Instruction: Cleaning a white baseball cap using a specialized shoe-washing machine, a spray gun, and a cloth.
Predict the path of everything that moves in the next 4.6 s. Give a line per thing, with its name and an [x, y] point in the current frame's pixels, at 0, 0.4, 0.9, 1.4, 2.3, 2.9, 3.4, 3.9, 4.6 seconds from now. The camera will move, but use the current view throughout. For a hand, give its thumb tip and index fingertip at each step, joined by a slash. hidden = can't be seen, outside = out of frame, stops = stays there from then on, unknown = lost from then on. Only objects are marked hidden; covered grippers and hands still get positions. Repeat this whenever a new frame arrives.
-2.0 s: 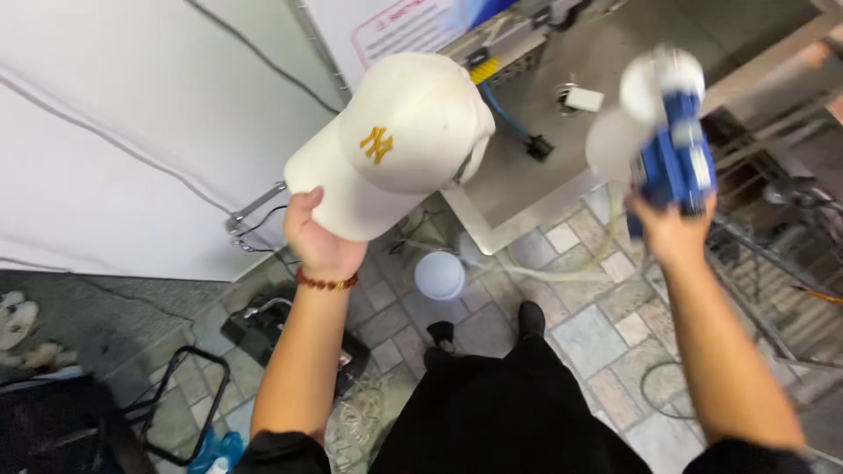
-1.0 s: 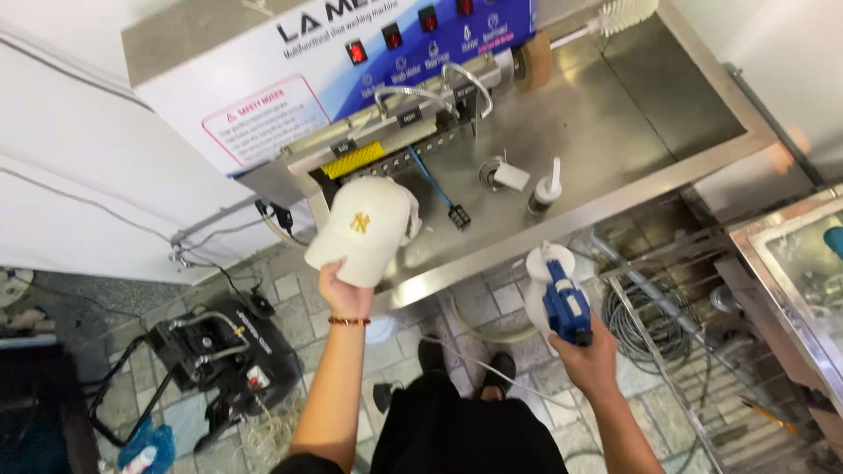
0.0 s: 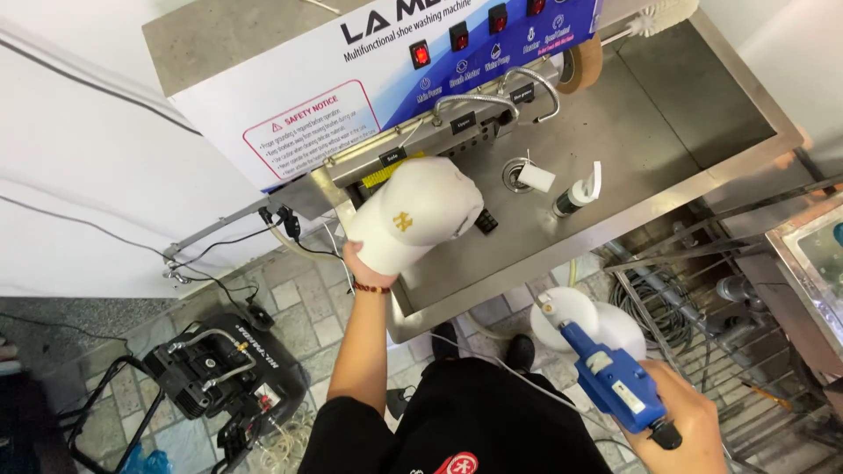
white baseball cap with gold logo: [415, 213] [411, 218] [424, 222] [426, 224] [438, 213] [432, 202] [435, 204] [437, 208] [445, 200]
blue spray gun with white bottle: [607, 370] [630, 352] [646, 322] [644, 312] [615, 341] [610, 346] [606, 342] [602, 347] [597, 343]
left hand: [356, 244]/[374, 213] [352, 251]/[369, 214] [366, 260]/[380, 213] [371, 265]/[383, 222] [415, 259]/[417, 221] [431, 257]/[426, 220] [434, 261]/[428, 222] [429, 262]/[425, 222] [447, 261]/[439, 231]
right hand: [617, 408]/[624, 371] [629, 389]/[642, 349] [640, 360]/[647, 330] [642, 353]/[646, 327] [638, 381]/[646, 351] [634, 389]/[637, 355] [629, 387]/[632, 350] [627, 388]/[627, 351] [623, 386]/[624, 351]

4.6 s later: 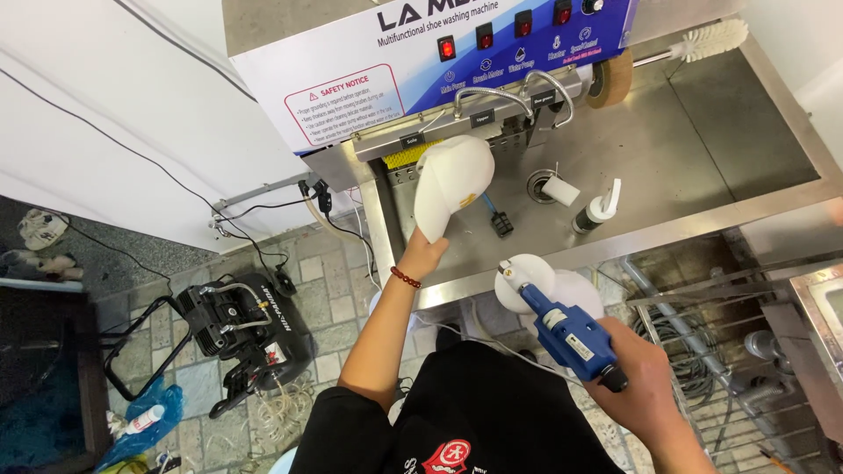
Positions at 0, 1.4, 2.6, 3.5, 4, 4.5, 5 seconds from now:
blue spray gun with white bottle: [564, 325] [579, 301] [593, 313] [595, 303] [552, 329] [554, 356] [577, 357]
left hand: [444, 240]/[442, 211] [444, 246]/[443, 213] [444, 251]/[444, 221] [448, 254]/[450, 227] [404, 212]/[434, 193] [396, 210]/[432, 187] [383, 211]/[422, 185]
right hand: [581, 370]/[587, 334] [576, 338]/[590, 309] [590, 349]/[601, 320] [591, 341]/[606, 313] [574, 374]/[578, 337] [580, 405]/[580, 356] [596, 405]/[602, 363]

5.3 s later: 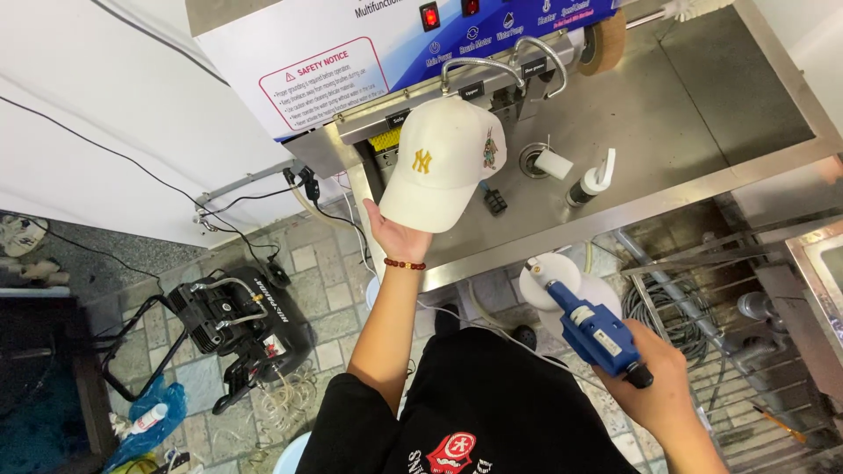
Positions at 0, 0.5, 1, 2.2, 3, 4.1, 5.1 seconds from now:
white baseball cap with gold logo: [441, 162] [432, 175] [421, 200] [424, 164] [413, 161] [421, 163] [429, 175]
blue spray gun with white bottle: [589, 325] [602, 320] [604, 320] [574, 326] [619, 307] [628, 303] [634, 305]
left hand: [364, 198]/[405, 170] [355, 201]/[400, 170] [380, 198]/[407, 177] [401, 184]/[418, 157] [388, 187]/[402, 152] [396, 192]/[413, 150] [372, 188]/[402, 151]
right hand: [593, 359]/[608, 332] [596, 355]/[613, 329] [589, 351]/[604, 326] [597, 370]/[598, 324] [597, 344]/[607, 325] [609, 336]/[624, 314] [614, 335]/[628, 316]

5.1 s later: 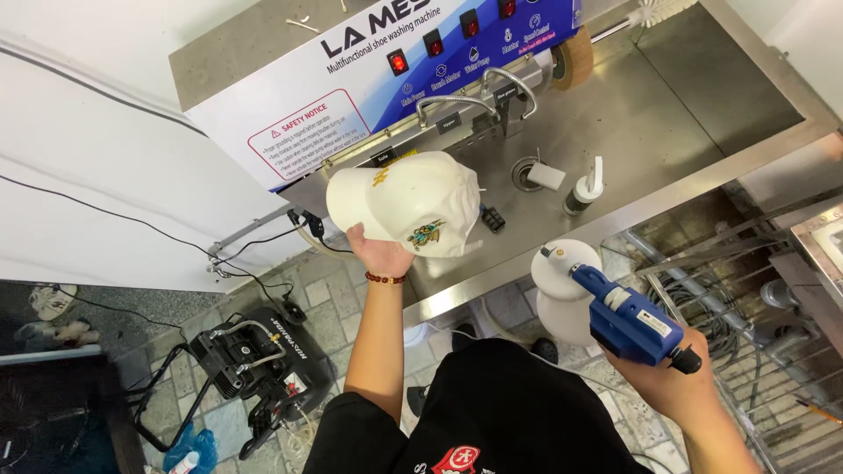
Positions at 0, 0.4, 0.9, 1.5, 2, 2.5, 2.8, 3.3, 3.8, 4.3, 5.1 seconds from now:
white baseball cap with gold logo: [410, 204] [408, 204] [405, 205] [404, 207] [407, 204] [418, 200] [424, 194] [422, 193] [419, 189] [425, 206] [410, 196]
blue spray gun with white bottle: [619, 312] [625, 313] [630, 311] [624, 322] [613, 332] [603, 336] [597, 336] [600, 333] [596, 346] [605, 343] [591, 354]
left hand: [356, 222]/[383, 184] [353, 223]/[379, 185] [350, 223]/[378, 184] [354, 228]/[376, 185] [367, 231]/[390, 185] [408, 229]/[418, 200] [429, 232]/[434, 220] [427, 227]/[430, 236] [405, 217]/[417, 181] [397, 203]/[410, 186] [390, 204]/[406, 179]
right hand: [603, 345]/[616, 324] [605, 348]/[618, 322] [607, 347]/[620, 326] [607, 354]/[618, 324] [611, 370]/[619, 326] [605, 373]/[617, 327] [604, 373]/[613, 325] [607, 376]/[619, 324] [602, 381]/[610, 342] [603, 381]/[614, 334] [597, 385]/[609, 346]

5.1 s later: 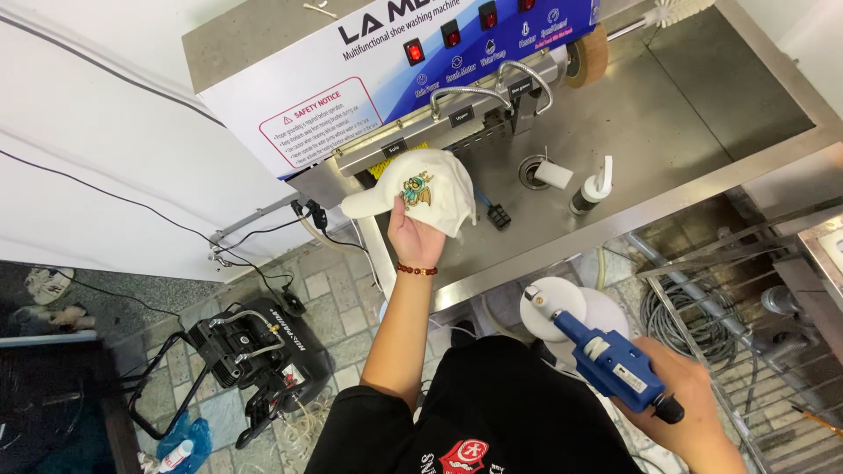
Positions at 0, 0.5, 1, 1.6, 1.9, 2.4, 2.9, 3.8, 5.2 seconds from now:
white baseball cap with gold logo: [420, 190] [438, 197] [442, 192] [435, 188] [437, 189] [454, 202] [450, 196] [441, 201] [435, 199]
left hand: [399, 197]/[416, 172] [413, 200]/[431, 183] [417, 197]/[441, 176] [412, 197]/[434, 173] [415, 196]/[434, 171] [437, 199]/[448, 185] [428, 199]/[446, 181] [418, 218]/[433, 211] [449, 208]/[435, 189]

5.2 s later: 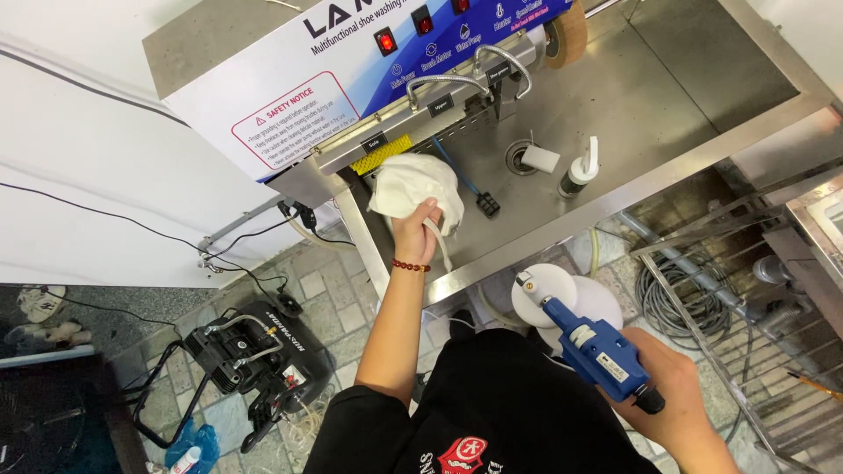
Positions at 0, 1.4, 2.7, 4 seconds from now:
blue spray gun with white bottle: [589, 342] [585, 325] [591, 313] [583, 310]
left hand: [431, 201]/[416, 181] [440, 203]/[417, 177] [435, 215]/[422, 191] [437, 222]/[423, 190]
right hand: [599, 381]/[610, 341] [591, 368]/[603, 325] [597, 357]/[611, 316] [595, 355]/[610, 320]

